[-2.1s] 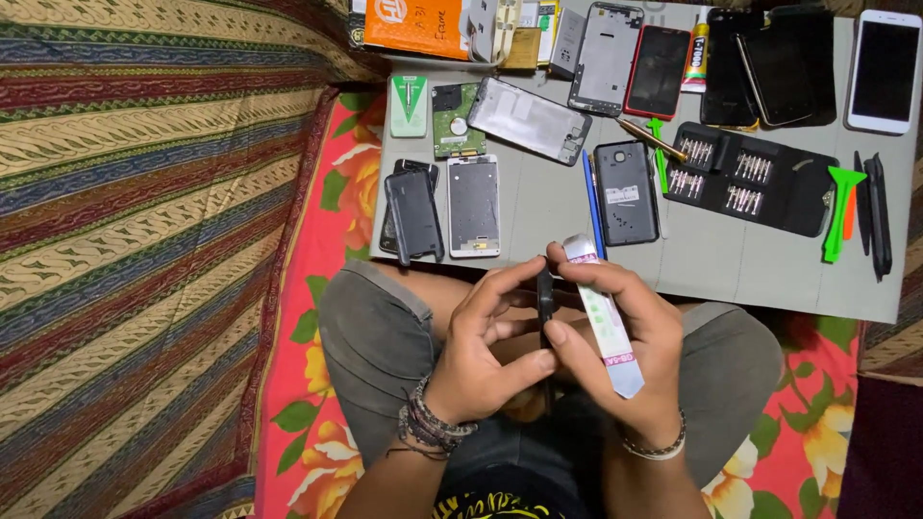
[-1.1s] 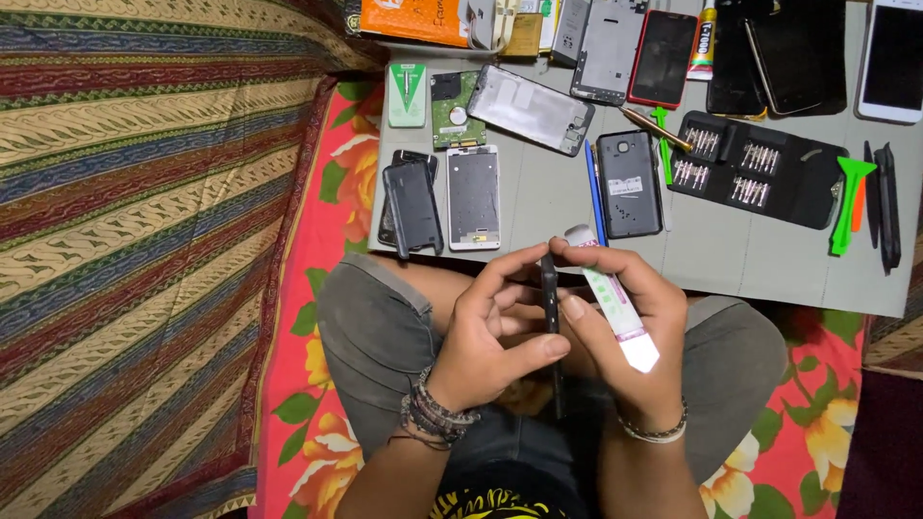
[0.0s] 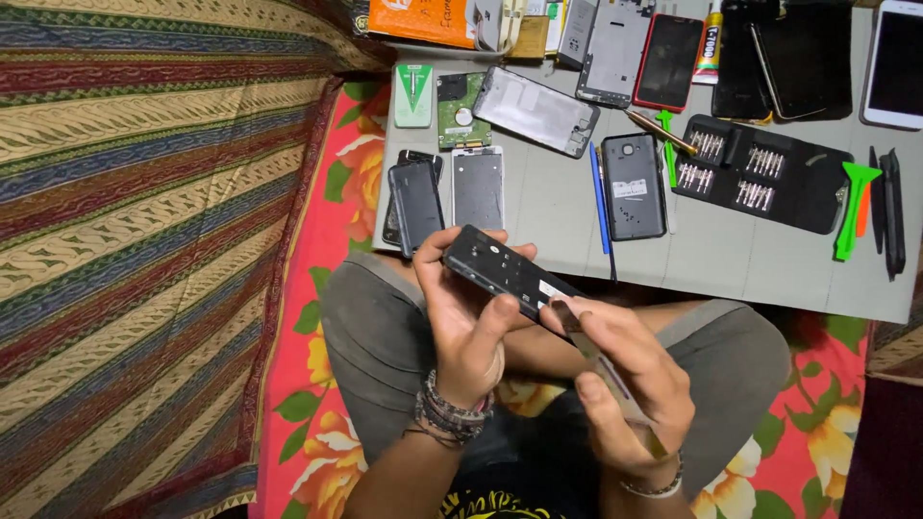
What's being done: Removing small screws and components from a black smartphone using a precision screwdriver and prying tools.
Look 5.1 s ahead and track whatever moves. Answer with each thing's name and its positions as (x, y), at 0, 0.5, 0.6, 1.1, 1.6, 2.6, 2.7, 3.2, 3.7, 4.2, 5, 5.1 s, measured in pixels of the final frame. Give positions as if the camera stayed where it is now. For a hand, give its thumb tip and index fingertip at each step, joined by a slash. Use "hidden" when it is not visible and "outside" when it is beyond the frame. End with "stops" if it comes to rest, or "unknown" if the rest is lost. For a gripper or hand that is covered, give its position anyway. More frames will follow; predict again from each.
black smartphone without back cover: (516, 284) (519, 288) (519, 287) (512, 282) (506, 286) (523, 296) (524, 296) (518, 288) (501, 303) (523, 316) (511, 337) (510, 335)
flat metal prying tool: (609, 378) (598, 376) (603, 386) (583, 389) (588, 396) (622, 353) (621, 352) (580, 379) (607, 346) (588, 339) (582, 384) (591, 384)
left hand: (512, 300)/(462, 232) (493, 301)/(457, 247) (492, 299)/(455, 247) (491, 299)/(442, 251) (485, 309)/(436, 249) (508, 294)/(470, 240) (508, 293)/(471, 239) (505, 287)/(469, 237) (473, 264)/(490, 226) (496, 278)/(540, 240) (484, 257)/(514, 320) (483, 255)/(512, 318)
right hand: (577, 380)/(585, 322) (567, 379)/(570, 349) (564, 383)/(559, 353) (541, 372)/(540, 352) (542, 381)/(541, 361) (578, 343)/(574, 322) (578, 343)/(576, 320) (538, 355)/(538, 341) (589, 335)/(578, 308) (566, 335)/(546, 333) (538, 381)/(528, 379) (571, 368)/(536, 383)

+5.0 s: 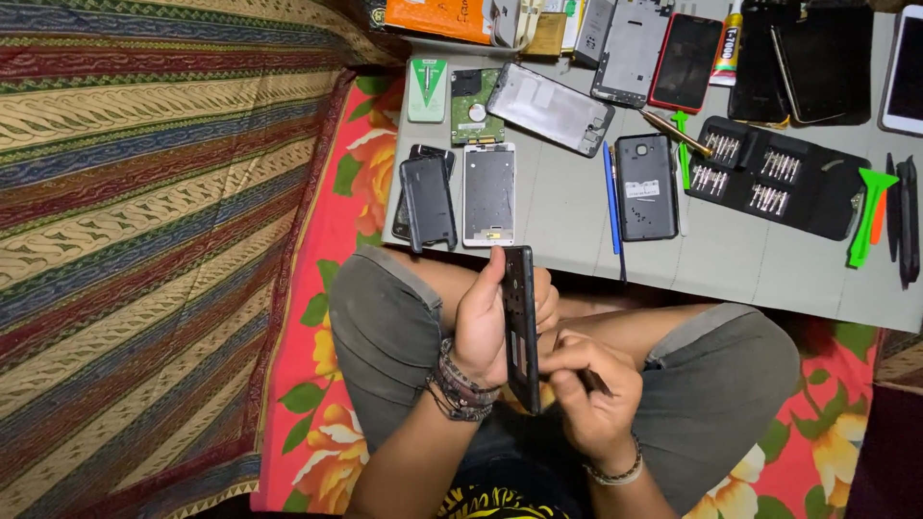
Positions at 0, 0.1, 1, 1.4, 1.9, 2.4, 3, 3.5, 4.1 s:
black smartphone without back cover: (521, 329) (520, 328) (510, 313) (506, 310) (503, 311) (506, 307) (519, 294) (512, 289) (533, 291)
flat metal prying tool: (591, 378) (601, 378) (610, 378) (598, 397) (592, 398) (599, 385) (606, 335) (630, 340) (633, 348)
left hand: (497, 248)/(524, 312) (495, 247)/(523, 310) (468, 242)/(507, 292) (455, 246)/(501, 269) (438, 261)/(484, 257) (444, 263)/(487, 251) (443, 251)/(511, 227) (469, 271)/(510, 217) (527, 329)/(536, 247)
right hand: (548, 373)/(537, 371) (581, 361)/(545, 376) (587, 376)/(591, 362) (573, 388)/(580, 366) (565, 377)/(571, 368) (573, 365)/(584, 354) (593, 334)/(595, 310) (630, 340)/(632, 311) (631, 349)/(639, 327)

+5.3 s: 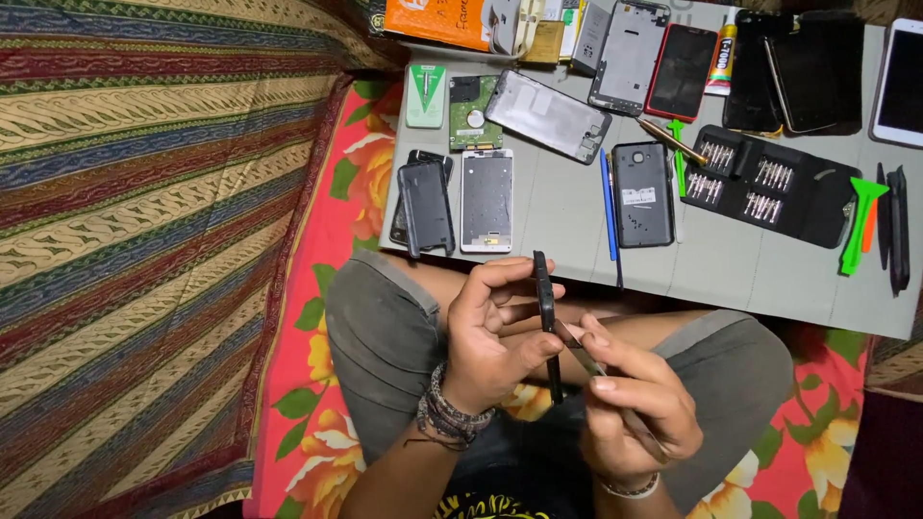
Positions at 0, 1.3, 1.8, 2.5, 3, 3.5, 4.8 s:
black smartphone without back cover: (548, 320) (539, 317) (532, 321) (518, 304) (530, 291) (540, 248) (562, 217)
flat metal prying tool: (611, 391) (585, 401) (583, 411) (645, 372) hidden hidden (716, 235)
left hand: (563, 351)/(529, 270) (567, 352)/(518, 285) (570, 355)/(509, 301) (473, 261)/(520, 226) (496, 239)/(536, 219) (518, 251)/(532, 273) (557, 265)/(555, 234)
right hand: (589, 385)/(600, 387) (567, 422)/(576, 415) (564, 439)/(579, 428) (625, 357)/(603, 330) (560, 313)/(558, 334) (553, 279)/(554, 318) (696, 237)/(715, 206)

